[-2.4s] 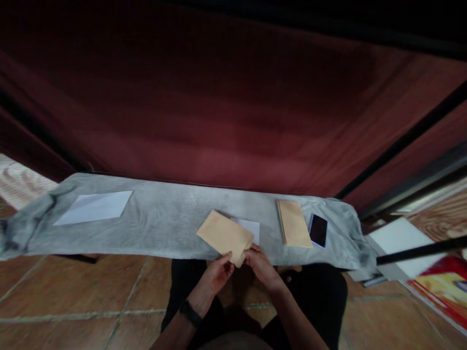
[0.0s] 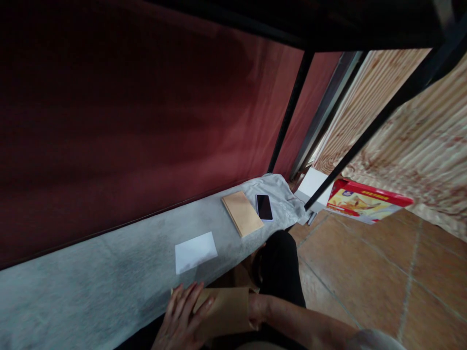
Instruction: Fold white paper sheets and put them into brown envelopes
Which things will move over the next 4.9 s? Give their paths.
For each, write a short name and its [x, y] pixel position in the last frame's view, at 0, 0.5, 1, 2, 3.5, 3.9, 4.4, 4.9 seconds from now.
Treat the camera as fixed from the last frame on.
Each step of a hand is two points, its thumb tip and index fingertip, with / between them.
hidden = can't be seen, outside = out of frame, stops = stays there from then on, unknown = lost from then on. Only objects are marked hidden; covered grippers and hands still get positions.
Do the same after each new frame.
brown envelope: [215, 311] [176, 307] [136, 318] [151, 298] [156, 289] [162, 284] [168, 280] [175, 276]
folded white paper: [196, 252] [196, 252] [193, 253] [211, 241] [203, 246] [207, 244] [204, 248] [205, 248]
left hand: [209, 328]/[213, 300] [175, 317]/[180, 287] [144, 328]/[132, 296] [159, 308]/[155, 275] [172, 296]/[153, 267] [176, 294]/[159, 265] [181, 290]/[166, 260] [184, 289]/[174, 257]

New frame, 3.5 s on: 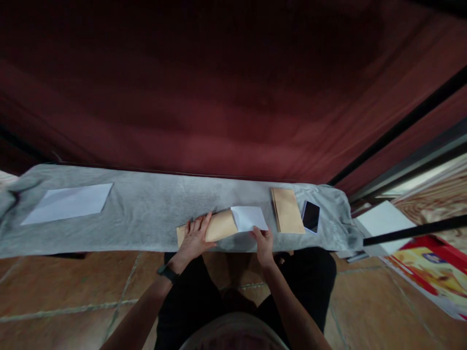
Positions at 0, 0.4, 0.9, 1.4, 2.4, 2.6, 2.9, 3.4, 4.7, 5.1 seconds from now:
brown envelope: [207, 229] [211, 229] [216, 228] [221, 228] [218, 232] [218, 232] [219, 233] [221, 232] [231, 216] [231, 213]
left hand: [214, 241]/[211, 213] [216, 242]/[215, 214] [221, 241]/[220, 213] [223, 242]/[226, 214] [225, 245]/[228, 219] [226, 244]/[231, 220] [227, 244]/[231, 220] [228, 244]/[234, 220] [221, 228]/[211, 218] [238, 231]/[234, 229]
right hand: [255, 227]/[257, 225] [254, 229]/[256, 226] [259, 224]/[259, 226] [253, 226]/[253, 229] [257, 226]/[257, 230] [254, 228]/[255, 231] [251, 232]/[252, 234] unknown

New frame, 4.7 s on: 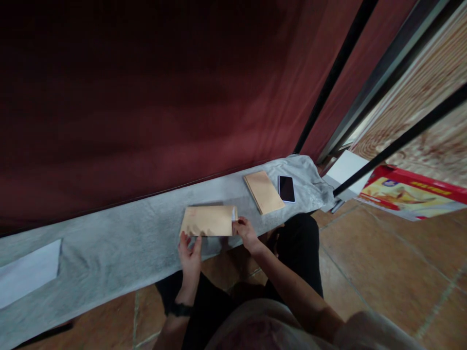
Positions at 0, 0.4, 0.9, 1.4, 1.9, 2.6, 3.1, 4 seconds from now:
brown envelope: [209, 221] [207, 218] [214, 207] [212, 210] stops
left hand: [201, 237]/[188, 231] [219, 232]/[215, 232] [209, 223]/[208, 215] [208, 234]/[208, 222] [200, 241]/[212, 230] [221, 201]/[219, 190] [223, 226]/[225, 213] [224, 242]/[227, 225]

